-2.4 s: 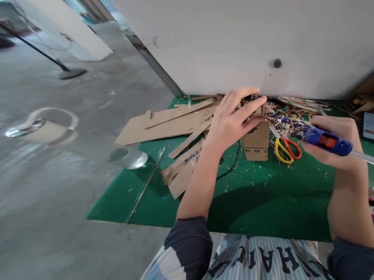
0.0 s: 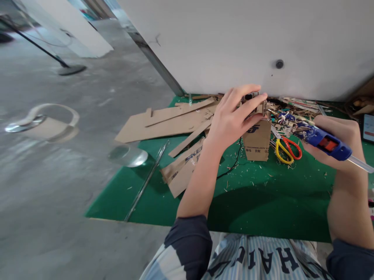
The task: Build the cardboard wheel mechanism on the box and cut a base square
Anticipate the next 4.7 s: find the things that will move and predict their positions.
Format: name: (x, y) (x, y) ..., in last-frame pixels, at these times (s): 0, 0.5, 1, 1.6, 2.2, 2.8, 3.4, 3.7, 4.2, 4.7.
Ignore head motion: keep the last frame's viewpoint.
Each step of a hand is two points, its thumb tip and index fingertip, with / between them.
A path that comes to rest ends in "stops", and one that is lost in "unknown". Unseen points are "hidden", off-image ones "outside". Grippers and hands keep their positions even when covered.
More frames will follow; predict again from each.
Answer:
blue hot glue gun: (324, 142) (332, 142) (331, 143) (327, 144) (322, 144) (328, 144) (342, 138) (311, 129) (289, 147) (288, 146)
right hand: (298, 145)/(310, 140) (301, 146)/(316, 141) (303, 143)/(317, 142) (302, 145)/(318, 143) (298, 145)/(316, 143) (303, 144)/(319, 142) (312, 141)/(319, 130) (310, 137)/(312, 132) (293, 154)/(295, 147) (291, 151)/(291, 145)

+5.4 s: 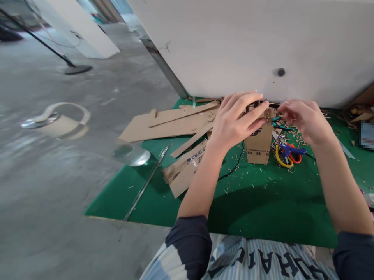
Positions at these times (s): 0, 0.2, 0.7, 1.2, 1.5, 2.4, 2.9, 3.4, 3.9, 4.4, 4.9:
left hand: (256, 118)/(270, 105) (257, 118)/(273, 106) (258, 118)/(273, 107) (258, 119)/(274, 107) (258, 119)/(274, 107) (255, 131)/(256, 95) (257, 131)/(259, 100) (258, 130)/(258, 101) (258, 130)/(258, 100) (258, 130)/(258, 99) (256, 130)/(251, 84)
right hand: (280, 101)/(282, 114) (270, 105)/(276, 116) (272, 110)/(278, 120) (272, 111)/(279, 120) (272, 111)/(283, 119) (271, 109)/(270, 115) (270, 110)/(270, 114) (270, 111)/(269, 114) stops

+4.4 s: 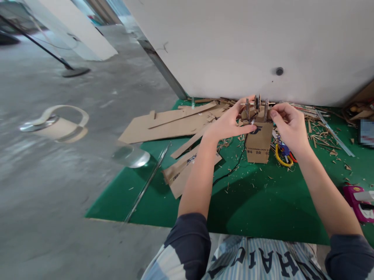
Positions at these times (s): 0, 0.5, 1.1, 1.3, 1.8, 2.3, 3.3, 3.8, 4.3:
left hand: (257, 129)/(257, 98) (256, 129)/(250, 83) (259, 127)/(270, 105) stops
right hand: (268, 110)/(268, 114) (269, 113)/(267, 115) (270, 115)/(267, 115) (271, 116)/(268, 117) (271, 116)/(269, 117) (268, 115)/(270, 118) (273, 118)/(269, 119) stops

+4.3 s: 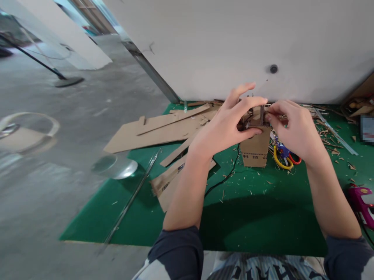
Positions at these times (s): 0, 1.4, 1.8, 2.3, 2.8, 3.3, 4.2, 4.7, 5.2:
left hand: (253, 128)/(267, 103) (255, 129)/(267, 104) (254, 129)/(265, 104) (255, 128)/(265, 104) (253, 129)/(264, 104) (255, 130)/(265, 105) (255, 130)/(268, 106) (257, 132)/(265, 101) (257, 142)/(258, 110)

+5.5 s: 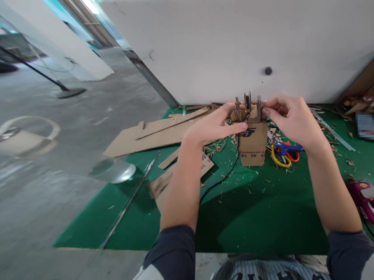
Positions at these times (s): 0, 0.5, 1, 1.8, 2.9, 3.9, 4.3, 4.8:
black string: (233, 167) (233, 167) (237, 161) (240, 160) (244, 168) (213, 86) (226, 76) (251, 57)
right hand: (263, 110)/(260, 113) (257, 131)/(258, 131) (256, 123)/(253, 126) (259, 123)/(256, 122) (262, 120)/(251, 110) (254, 122)/(238, 95) (252, 124)/(238, 95) (258, 112)/(270, 50)

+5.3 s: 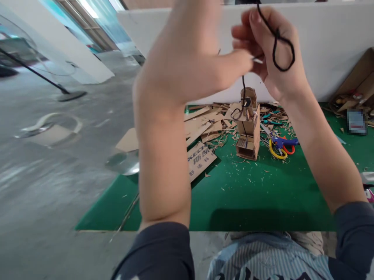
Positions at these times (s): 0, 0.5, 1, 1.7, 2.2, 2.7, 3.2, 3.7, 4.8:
black string: (277, 37) (269, 34) (288, 95) (256, 149) (258, 146) (259, 140) (257, 148) (257, 148) (247, 144)
left hand: (240, 42)/outside (241, 106)/(245, 88) (243, 111)/(245, 94) (233, 109)/(236, 105) (230, 107)/(236, 105) (225, 121)/(232, 106) (229, 125)/(233, 120) (236, 135)/(236, 126) unknown
right hand: (248, 10)/(240, 20) outside (333, 57)/(312, 81) (256, 154)/(256, 162) (263, 165)/(264, 169) (266, 158)/(265, 140) (289, 167)/(275, 152) (257, 152)/(259, 138) (256, 155)/(258, 148)

